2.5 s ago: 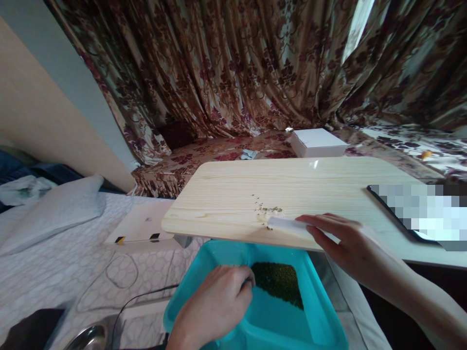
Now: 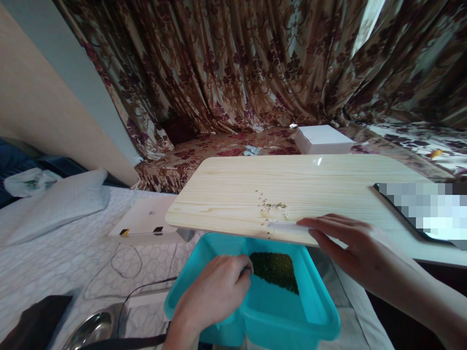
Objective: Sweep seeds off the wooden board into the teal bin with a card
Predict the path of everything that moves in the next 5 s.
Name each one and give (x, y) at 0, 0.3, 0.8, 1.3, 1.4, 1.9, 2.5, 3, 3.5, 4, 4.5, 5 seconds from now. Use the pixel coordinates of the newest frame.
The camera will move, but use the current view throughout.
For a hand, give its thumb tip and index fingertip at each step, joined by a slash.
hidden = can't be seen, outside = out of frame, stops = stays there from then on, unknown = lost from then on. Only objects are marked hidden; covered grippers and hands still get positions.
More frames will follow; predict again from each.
white card: (291, 230) (289, 237) (280, 227) (303, 231) (307, 229) (287, 242) (318, 205) (310, 210) (311, 209) (311, 225) (306, 239) (300, 222)
teal divided bin: (250, 288) (250, 288) (245, 286) (259, 292) (289, 298) (309, 300) (281, 301) (271, 295) (293, 298) (325, 306) (322, 304) (272, 295)
left hand: (247, 270)/(254, 279) (245, 269)/(252, 278) (242, 266)/(250, 275) (255, 277)/(259, 288) (284, 294)/(284, 300) (310, 310)/(310, 313) (284, 310)/(287, 321) (272, 282)/(270, 299) (296, 292)/(290, 309) (334, 309)/(322, 318) (327, 310)/(318, 319) (272, 280)/(267, 302)
right hand: (314, 231)/(294, 225) (312, 236)/(290, 230) (300, 227)/(282, 225) (337, 240)/(313, 232) (334, 231)/(314, 223) (311, 244)/(292, 244) (340, 203)/(325, 198) (330, 209)/(315, 204) (330, 209)/(315, 204) (336, 221)/(318, 217) (337, 244)/(314, 236) (322, 224)/(304, 217)

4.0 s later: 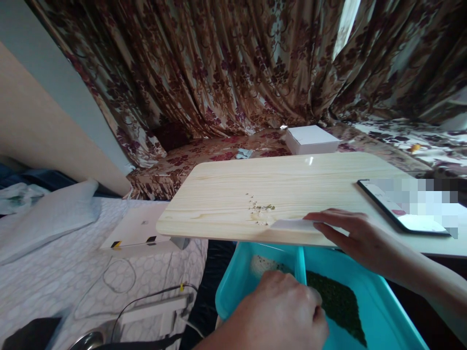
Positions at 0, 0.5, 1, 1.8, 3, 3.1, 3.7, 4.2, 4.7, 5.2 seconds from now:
white card: (294, 226) (288, 239) (283, 223) (272, 223) (281, 241) (285, 228) (266, 240) (290, 207) (289, 204) (286, 211)
teal divided bin: (310, 304) (307, 302) (259, 299) (247, 294) (243, 293) (257, 297) (298, 298) (292, 297) stops
left hand: (318, 307)/(308, 317) (311, 309)/(304, 318) (259, 283)/(256, 305) (247, 277)/(242, 299) (244, 276)/(244, 297) (257, 279)/(255, 298) (304, 293)/(297, 303) (297, 292)/(290, 306) stops
right hand: (316, 220)/(301, 217) (316, 243)/(295, 236) (303, 223)/(287, 218) (294, 225)/(277, 223) (306, 242)/(288, 239) (309, 232)/(293, 225) (290, 244)/(273, 248) (307, 206)/(293, 199) (304, 202)/(292, 198) (304, 209)/(290, 204)

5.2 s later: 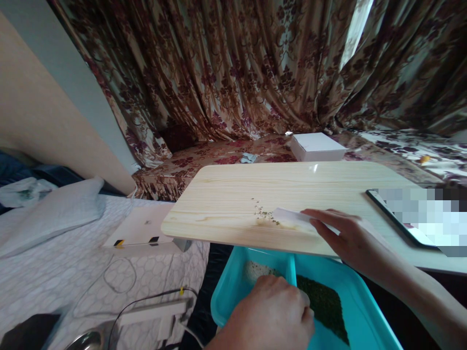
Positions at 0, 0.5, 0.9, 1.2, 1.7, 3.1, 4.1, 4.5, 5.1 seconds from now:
white card: (294, 218) (294, 219) (297, 222) (300, 222) (295, 220) (303, 235) (304, 238) (296, 238) (298, 225)
teal divided bin: (299, 307) (300, 307) (300, 307) (306, 309) (276, 306) (265, 303) stops
left hand: (306, 306)/(299, 318) (307, 308)/(299, 320) (307, 306)/(299, 320) (311, 308)/(301, 319) (277, 289)/(273, 311) (263, 282)/(259, 306) (260, 282)/(255, 303) stops
right hand: (313, 217)/(298, 211) (314, 220)/(298, 213) (317, 222)/(302, 214) (318, 221)/(303, 214) (314, 219)/(300, 215) (325, 234)/(307, 230) (329, 241)/(310, 234) (319, 241)/(301, 233) (318, 224)/(302, 216)

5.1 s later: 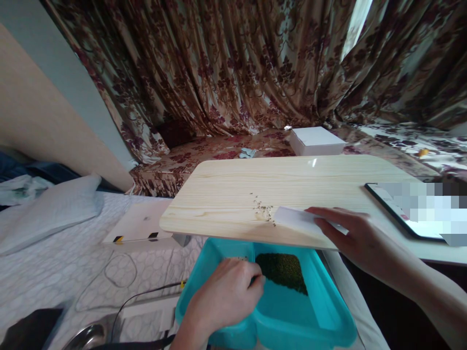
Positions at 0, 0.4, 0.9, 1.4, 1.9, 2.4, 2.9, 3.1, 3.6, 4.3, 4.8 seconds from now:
white card: (298, 219) (296, 223) (295, 227) (295, 232) (296, 235) (298, 251) (298, 222) (296, 221) (295, 221) (292, 231) (283, 243)
teal divided bin: (261, 295) (261, 295) (259, 294) (258, 295) (258, 294) (257, 293) (256, 293) (257, 293) (302, 300) (309, 304) (246, 298)
left hand: (260, 274)/(254, 296) (260, 273)/(253, 295) (259, 273)/(253, 295) (257, 273)/(252, 295) (257, 272)/(253, 294) (255, 271)/(251, 293) (255, 271)/(249, 295) (257, 271)/(251, 295) (309, 291)/(298, 303) (311, 307)/(302, 319) (246, 281)/(242, 307)
right hand: (318, 218)/(301, 210) (316, 224)/(299, 217) (316, 229)/(298, 222) (319, 232)/(299, 228) (321, 239)/(300, 235) (328, 254)/(301, 248) (319, 225)/(304, 219) (316, 223)/(301, 217) (315, 221)/(300, 216) (318, 237)/(298, 230) (304, 239)/(286, 240)

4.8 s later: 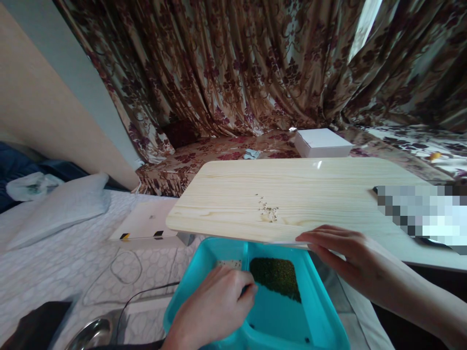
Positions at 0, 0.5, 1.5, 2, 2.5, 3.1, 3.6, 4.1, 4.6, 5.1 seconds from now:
white card: (290, 244) (298, 218) (286, 220) (287, 221) (290, 217) (287, 240) (298, 200) (298, 212) (303, 214) (305, 220)
teal divided bin: (252, 297) (249, 293) (247, 289) (247, 290) (246, 289) (246, 290) (268, 294) (271, 296) (274, 296) (276, 296)
left hand: (252, 281)/(248, 306) (249, 276)/(244, 300) (248, 275)/(246, 297) (249, 274)/(246, 294) (247, 274)/(244, 295) (247, 273)/(243, 294) (268, 284)/(260, 306) (274, 285)/(266, 308) (276, 285)/(268, 308) (279, 285)/(272, 306)
right hand: (311, 240)/(293, 241) (318, 220)/(302, 215) (306, 218)/(288, 216) (308, 220)/(288, 218) (310, 217)/(293, 214) (311, 240)/(291, 238) (314, 198)/(300, 195) (316, 209)/(301, 205) (320, 209)/(306, 206) (325, 214)/(309, 212)

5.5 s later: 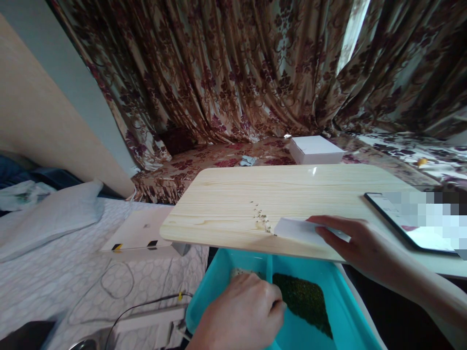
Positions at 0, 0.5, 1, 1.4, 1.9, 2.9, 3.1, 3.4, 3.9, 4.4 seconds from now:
teal divided bin: (277, 308) (282, 309) (268, 309) (263, 309) (260, 309) (259, 309) stops
left hand: (278, 298)/(274, 320) (283, 300)/(277, 318) (270, 295)/(265, 316) (265, 293)/(258, 316) (262, 291)/(256, 314) (261, 289)/(255, 315) (260, 289)/(255, 314) stops
right hand: (319, 224)/(303, 222) (319, 226)/(304, 223) (318, 223)/(304, 221) (312, 220)/(298, 217) (317, 224)/(302, 222) (319, 229)/(303, 226) (317, 231)/(300, 226) (315, 224)/(300, 220) (310, 225)/(295, 221) (309, 226)/(295, 222)

